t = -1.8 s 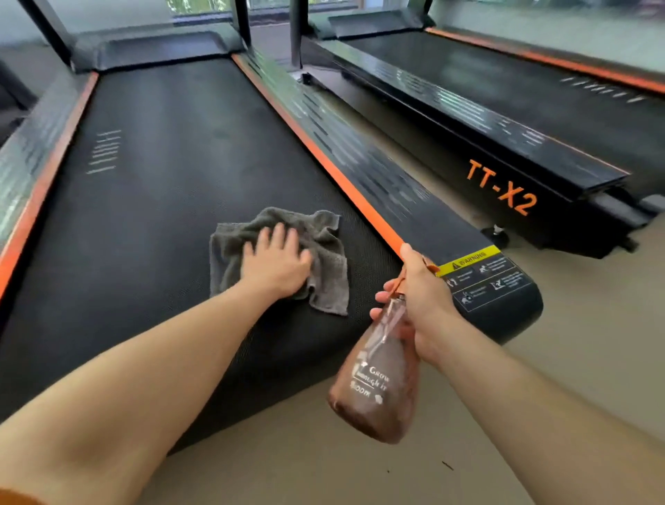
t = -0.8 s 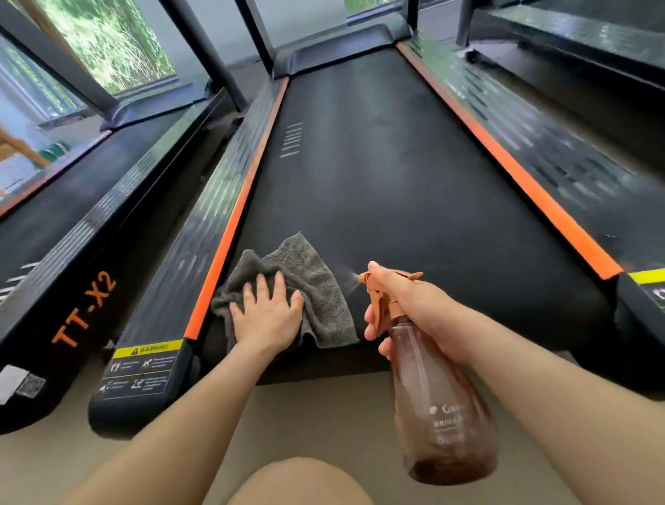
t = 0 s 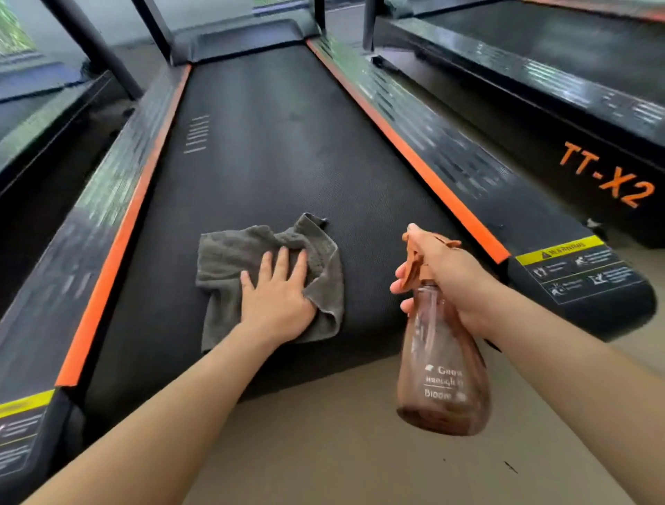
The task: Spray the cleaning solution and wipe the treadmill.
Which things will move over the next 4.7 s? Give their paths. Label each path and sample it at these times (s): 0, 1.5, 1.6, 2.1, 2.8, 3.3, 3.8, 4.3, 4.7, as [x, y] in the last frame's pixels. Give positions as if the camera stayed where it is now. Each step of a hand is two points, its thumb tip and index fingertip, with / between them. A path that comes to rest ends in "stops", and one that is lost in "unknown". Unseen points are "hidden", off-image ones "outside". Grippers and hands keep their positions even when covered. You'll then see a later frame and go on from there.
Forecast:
gray cleaning cloth: [270, 279] [226, 301] [196, 310] [267, 284] [353, 226] [281, 263] [235, 325] [264, 335] [264, 335]
translucent orange spray bottle: [439, 338] [367, 367] [346, 377] [377, 358] [450, 329] [459, 350] [389, 364] [324, 233] [457, 110]
left hand: [313, 282]/[298, 247] [215, 306]/[206, 277] [183, 319]/[169, 291] [301, 283]/[306, 252] [395, 231]/[397, 207] [286, 265]/[286, 238] [279, 336]/[279, 291] [358, 294]/[340, 236] [495, 155]/[450, 126]
right hand: [406, 223]/[399, 258] [310, 256]/[315, 293] [285, 262]/[291, 301] [324, 242]/[320, 271] [460, 219]/[440, 248] [447, 228]/[429, 250] [343, 242]/[335, 270] [298, 105]/[288, 135] [483, 186]/[477, 186]

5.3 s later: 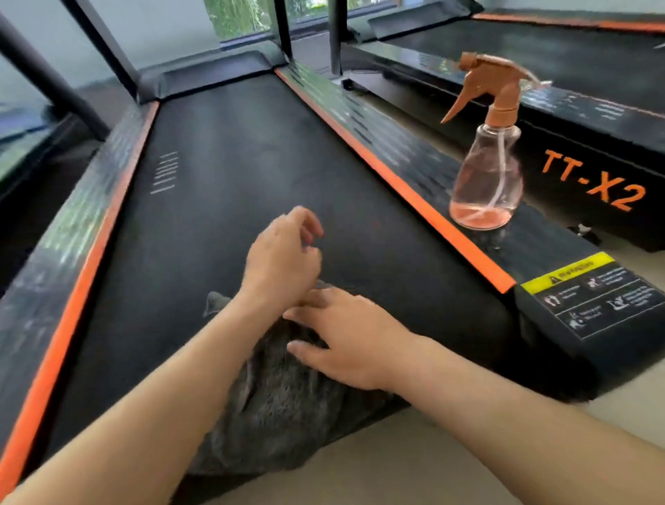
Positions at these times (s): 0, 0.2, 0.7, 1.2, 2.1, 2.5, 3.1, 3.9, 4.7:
gray cleaning cloth: [279, 380] [269, 371] [406, 315] [568, 264] [527, 247] [497, 243] [462, 193] [481, 202] [439, 148]
translucent orange spray bottle: [492, 156] [492, 156] [492, 156] [492, 156] [492, 156] [476, 134] [586, 148] [600, 189] [523, 141]
left hand: [313, 247]/[325, 228] [289, 328]/[294, 299] [433, 298]/[429, 265] [533, 268]/[538, 248] [494, 251]/[475, 241] [573, 246]/[571, 228] [497, 208]/[496, 182] [530, 228]/[533, 202] [484, 170]/[463, 164]
right hand: [292, 338]/[290, 310] [282, 370]/[283, 316] [432, 320]/[449, 295] [556, 266]/[556, 234] [490, 231]/[487, 211] [433, 145]/[459, 105] [540, 124]/[573, 130] [529, 132]/[513, 107] [480, 125]/[477, 119]

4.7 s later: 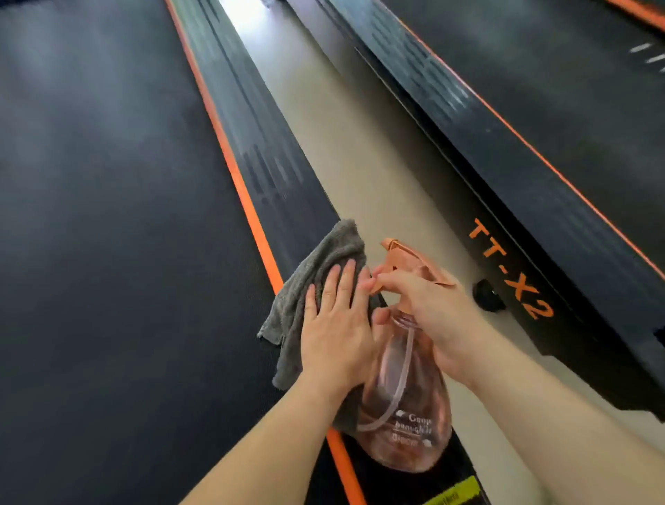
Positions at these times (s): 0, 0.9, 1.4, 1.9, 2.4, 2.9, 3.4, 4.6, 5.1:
gray cleaning cloth: [317, 307] [253, 166] [235, 129] [213, 77] [210, 66] [182, 9] outside [187, 23] [184, 17]
translucent orange spray bottle: [405, 370] [334, 145] [293, 80] [273, 48] [261, 24] outside outside outside outside
left hand: [380, 310]/[366, 269] [280, 136]/[255, 131] [261, 109]/[242, 100] [233, 53]/[219, 52] [231, 48]/[218, 46] outside outside [208, 17]/[192, 16] outside
right hand: [371, 283]/[368, 274] [276, 108]/[284, 134] [245, 49]/[250, 71] [230, 19]/[236, 43] [226, 7]/[233, 22] outside outside outside outside

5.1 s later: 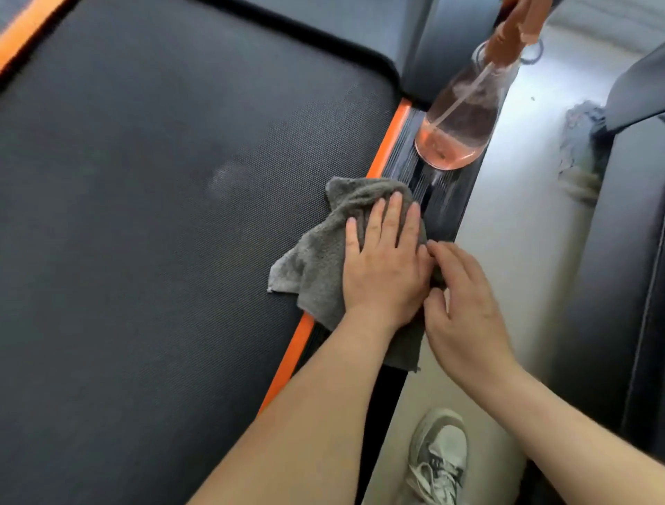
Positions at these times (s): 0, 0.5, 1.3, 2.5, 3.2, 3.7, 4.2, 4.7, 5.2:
gray cleaning cloth: [353, 266] [180, 388] [179, 231] [276, 75] [306, 201] [236, 349] [187, 449] [245, 302] [265, 185]
left hand: [418, 250]/[405, 216] [179, 407]/[161, 364] [190, 228]/[172, 198] [290, 70]/[276, 38] [333, 237]/[333, 202] [259, 389]/[275, 349] [161, 437]/[195, 431] [205, 303]/[215, 288] [219, 256]/[226, 239]
right hand: [436, 295]/[429, 251] [205, 443]/[206, 394] [201, 245]/[197, 210] [300, 128]/[291, 120] [325, 208]/[319, 186] [279, 372]/[273, 348] [209, 454]/[209, 429] [264, 246]/[279, 260] [318, 200]/[326, 205]

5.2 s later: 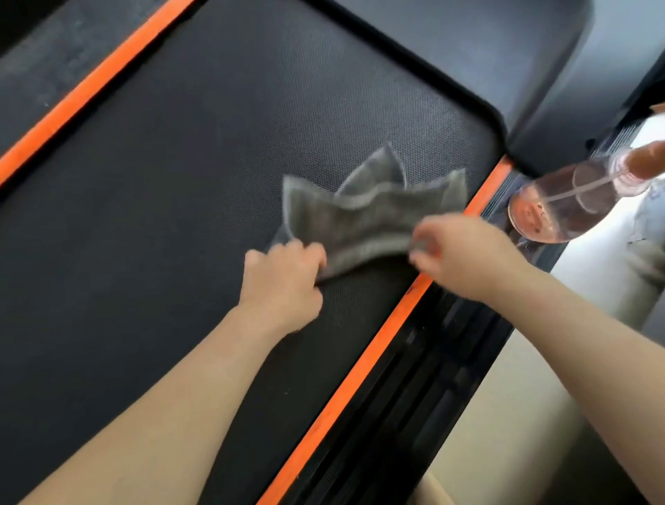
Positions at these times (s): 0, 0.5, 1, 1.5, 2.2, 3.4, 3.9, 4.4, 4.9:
gray cleaning cloth: [369, 217] [329, 261] [409, 324] [484, 251] [450, 317] [356, 439] [215, 402] [365, 248] [285, 288]
left hand: [313, 272]/[320, 257] [298, 303]/[317, 269] [419, 373]/[420, 340] [507, 285]/[511, 251] [443, 360]/[455, 323] [335, 503]/[360, 445] [212, 432]/[209, 388] [402, 271]/[396, 222] [280, 327]/[284, 310]
right hand: [416, 244]/[421, 248] [360, 298]/[346, 264] [468, 355]/[462, 329] [536, 283]/[563, 239] [460, 360]/[463, 317] outside/[368, 440] [237, 404]/[222, 382] [421, 224]/[415, 202] [308, 333]/[297, 309]

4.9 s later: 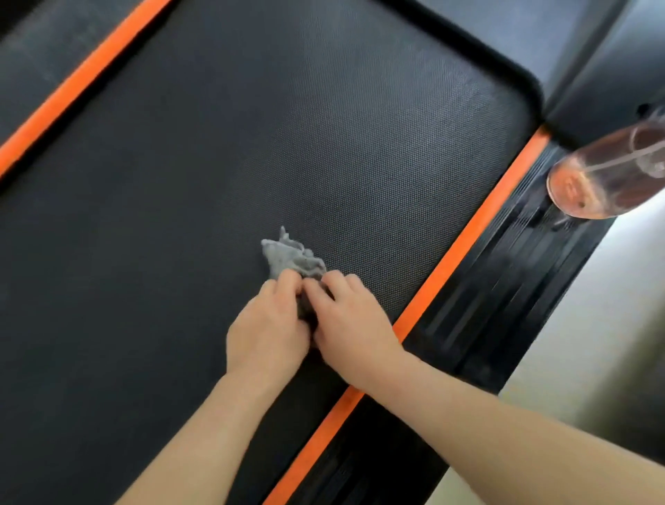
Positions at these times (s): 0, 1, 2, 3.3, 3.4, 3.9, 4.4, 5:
gray cleaning cloth: [299, 273] [223, 446] [339, 471] [56, 486] [63, 477] [39, 502] outside outside
left hand: [294, 314]/[298, 296] [224, 486]/[247, 426] outside/[343, 490] outside/[24, 482] outside/[51, 483] outside outside outside
right hand: [323, 321]/[312, 296] [287, 439]/[282, 421] outside/[384, 467] [125, 494]/[95, 456] [115, 482]/[105, 446] [96, 498]/[87, 471] outside outside

